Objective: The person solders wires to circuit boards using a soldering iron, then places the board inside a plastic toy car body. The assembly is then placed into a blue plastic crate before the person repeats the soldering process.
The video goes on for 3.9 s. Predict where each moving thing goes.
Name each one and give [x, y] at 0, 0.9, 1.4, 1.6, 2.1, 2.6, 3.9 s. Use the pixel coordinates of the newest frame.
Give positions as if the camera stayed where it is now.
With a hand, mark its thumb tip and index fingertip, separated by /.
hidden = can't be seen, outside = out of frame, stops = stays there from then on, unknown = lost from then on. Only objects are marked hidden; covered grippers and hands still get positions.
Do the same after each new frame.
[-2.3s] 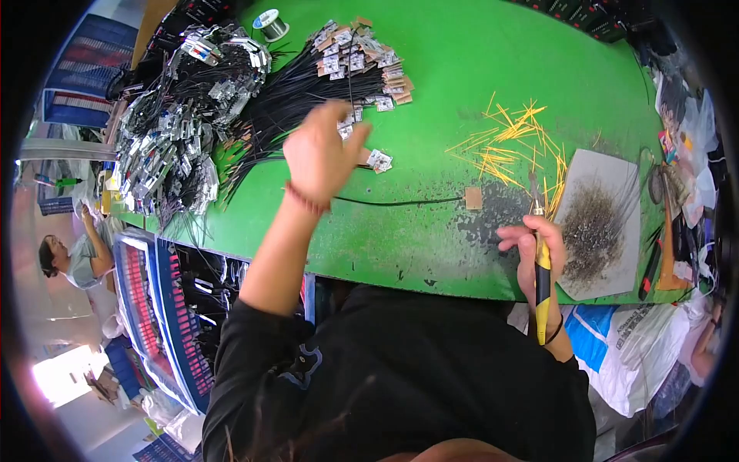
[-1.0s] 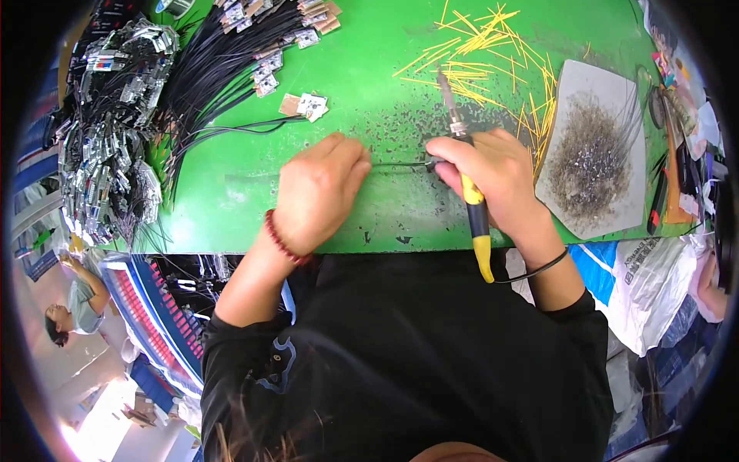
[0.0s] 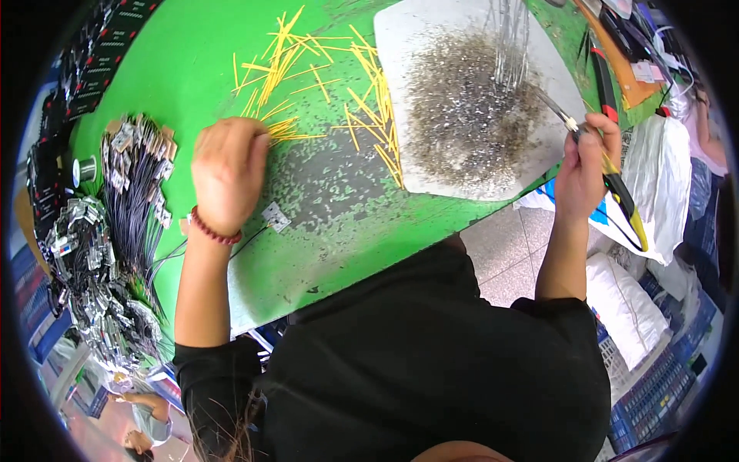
yellow and black soldering iron: [600, 165] [575, 162] [378, 224] [377, 226] [362, 232] [334, 235] [363, 231]
pair of short yellow wires: hidden [263, 200] [272, 234] [275, 231] [274, 229] [274, 231] hidden
left hand: [263, 136]/[259, 133] [258, 208]/[250, 204] [272, 235]/[267, 243] [275, 233]/[270, 240] [274, 231]/[270, 240] [273, 232]/[269, 239] [283, 229]/[275, 238]
right hand: [584, 131]/[585, 116] [556, 157]/[562, 130] [349, 227]/[360, 202] [347, 231]/[359, 205] [335, 236]/[341, 214] [312, 226]/[287, 221] [337, 236]/[343, 214]

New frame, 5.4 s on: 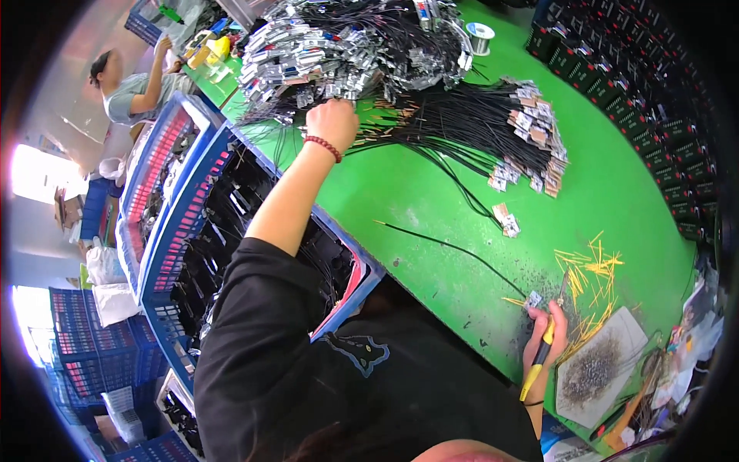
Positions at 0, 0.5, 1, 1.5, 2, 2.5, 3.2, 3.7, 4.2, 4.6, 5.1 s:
yellow and black soldering iron: [548, 333] [589, 357] [632, 326] [618, 335] [565, 337] [540, 324] [561, 341] [560, 341] [559, 340] [571, 357] [589, 435]
chrome toy car part with black wires: hidden [361, 143] [567, 232] [557, 201] [466, 131] [443, 181] [434, 196] stops
left hand: [353, 116]/[342, 117] [371, 154]/[423, 158] [589, 276]/[612, 294] [581, 240]/[608, 250] [464, 143]/[496, 142] [461, 230]/[486, 226] [522, 302]/[526, 298] [529, 314]/[532, 310] [527, 314]/[529, 312] [522, 304]/[527, 302] [514, 295]/[519, 296]
right hand: [542, 317]/[551, 302] [584, 346]/[595, 329] [609, 300]/[639, 282] [592, 305]/[630, 290] [554, 334]/[555, 317] [527, 308]/[536, 296] [551, 317]/[570, 307] [539, 320]/[562, 313] [537, 319]/[563, 306] [565, 337]/[580, 328] [597, 424]/[603, 419]

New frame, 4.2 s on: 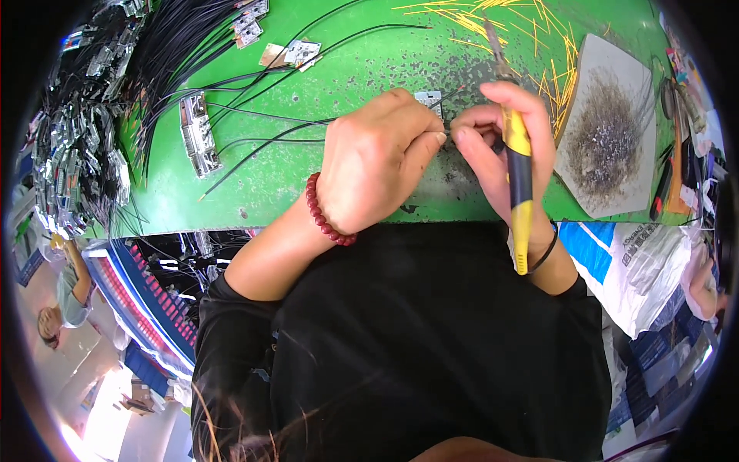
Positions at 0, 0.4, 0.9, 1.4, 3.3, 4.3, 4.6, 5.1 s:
yellow and black soldering iron: [516, 141] [557, 157] [648, 231] [643, 224] [535, 173] [540, 173] [538, 172] [548, 173]
left hand: [434, 136]/[432, 131] [420, 123]/[422, 117] [401, 120]/[406, 116] [406, 120]/[408, 116] [423, 109]/[420, 109] stops
right hand: [456, 131]/[481, 86] [525, 130]/[541, 100] [652, 212]/[654, 201] [643, 203]/[644, 199] [518, 161]/[528, 144] [518, 161]/[528, 147] [512, 162]/[524, 147] [536, 170]/[546, 152]

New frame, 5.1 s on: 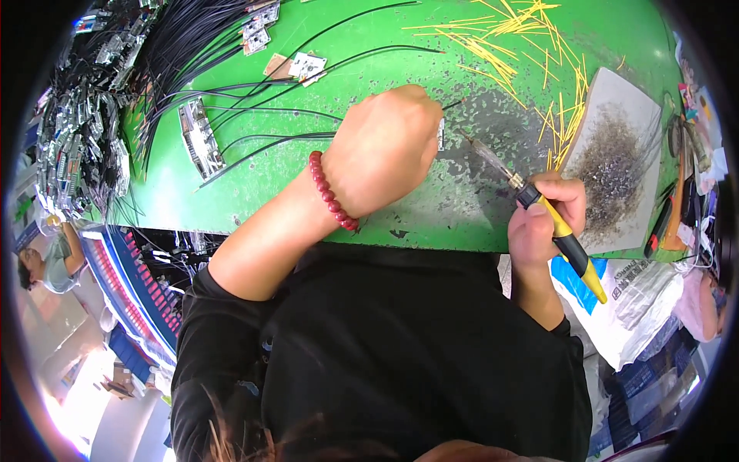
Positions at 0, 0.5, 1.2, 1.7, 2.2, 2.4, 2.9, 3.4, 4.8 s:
yellow and black soldering iron: [543, 210] [542, 210] [529, 159] [528, 181] [524, 157] [543, 168] [549, 205] [538, 206] [538, 206]
left hand: [423, 132]/[417, 134] [422, 134]/[415, 131] [444, 146]/[438, 130] [436, 154]/[428, 151] [440, 162]/[435, 157] [437, 147]/[431, 144] [429, 134]/[427, 135] stops
right hand: [530, 206]/[543, 189] [513, 185]/[515, 167] [472, 129]/[499, 96] [472, 156]/[496, 128] [470, 152]/[490, 106] [500, 141]/[519, 106] [541, 195]/[541, 169] [516, 194]/[525, 177] [519, 197]/[531, 179]

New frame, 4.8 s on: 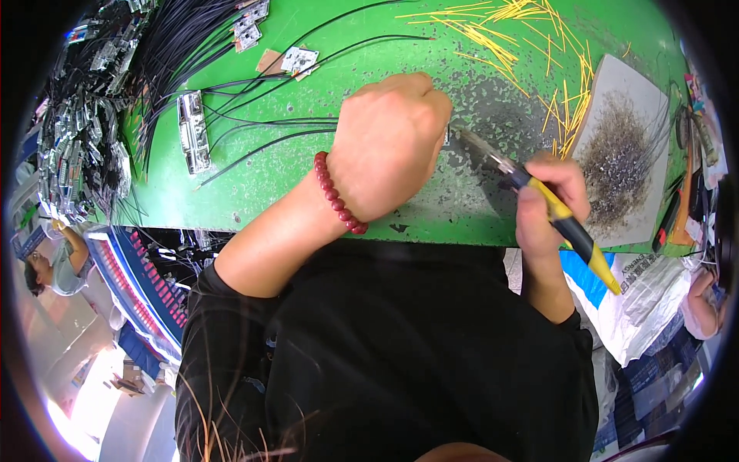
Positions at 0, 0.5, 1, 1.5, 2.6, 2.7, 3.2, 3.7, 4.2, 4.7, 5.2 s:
yellow and black soldering iron: [543, 199] [553, 205] [554, 211] [557, 208] [533, 155] [526, 165] [498, 133] [458, 143] [474, 146] [631, 257] [646, 255]
pair of short yellow wires: hidden hidden [410, 151] [410, 151] [410, 151] [410, 151] [409, 125] [407, 102] [405, 83] stops
left hand: [433, 122]/[426, 123] [429, 120]/[422, 121] outside [387, 19]/[367, 2] [391, 128]/[384, 127] [389, 131]/[382, 132] [396, 144]/[386, 146] [397, 150]/[388, 147] [414, 143]/[412, 137] [401, 135]/[402, 134] [394, 131]/[389, 133]
right hand: [524, 189]/[536, 171] [533, 193]/[546, 173] [535, 201]/[547, 180] [533, 197]/[546, 176] [455, 131]/[495, 102] [454, 141]/[493, 111] [422, 138]/[443, 85] [454, 143]/[429, 129] [451, 149]/[444, 112] [638, 240]/[636, 215] [649, 232]/[650, 230]

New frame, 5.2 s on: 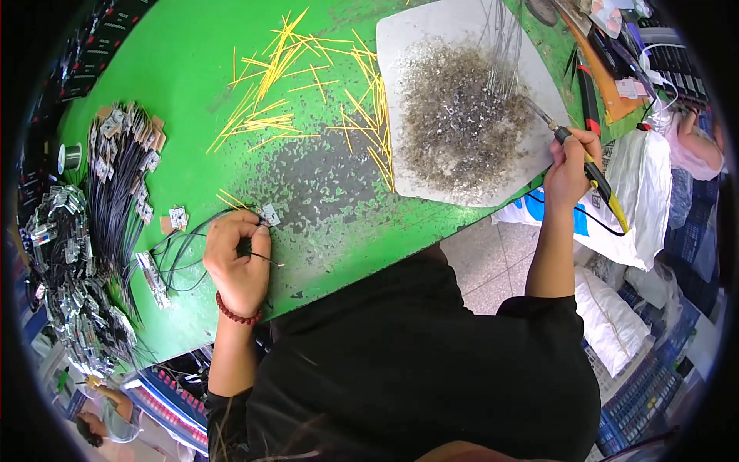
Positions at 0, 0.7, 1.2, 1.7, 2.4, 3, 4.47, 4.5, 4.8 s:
yellow and black soldering iron: [581, 159] [579, 153] [580, 148] [416, 219] [368, 228] [374, 229] [365, 225] stops
left hand: [258, 228]/[252, 234] [260, 229]/[253, 233] [264, 228]/[258, 230] [273, 223]/[264, 226] [271, 224]/[263, 229] [269, 223]/[261, 228] [267, 219]/[259, 222] stops
right hand: [568, 135]/[567, 132] [569, 133]/[568, 130] [577, 129]/[575, 126] [410, 224]/[416, 193] [351, 234]/[359, 209] [358, 234]/[365, 209] [345, 231]/[351, 204] stops

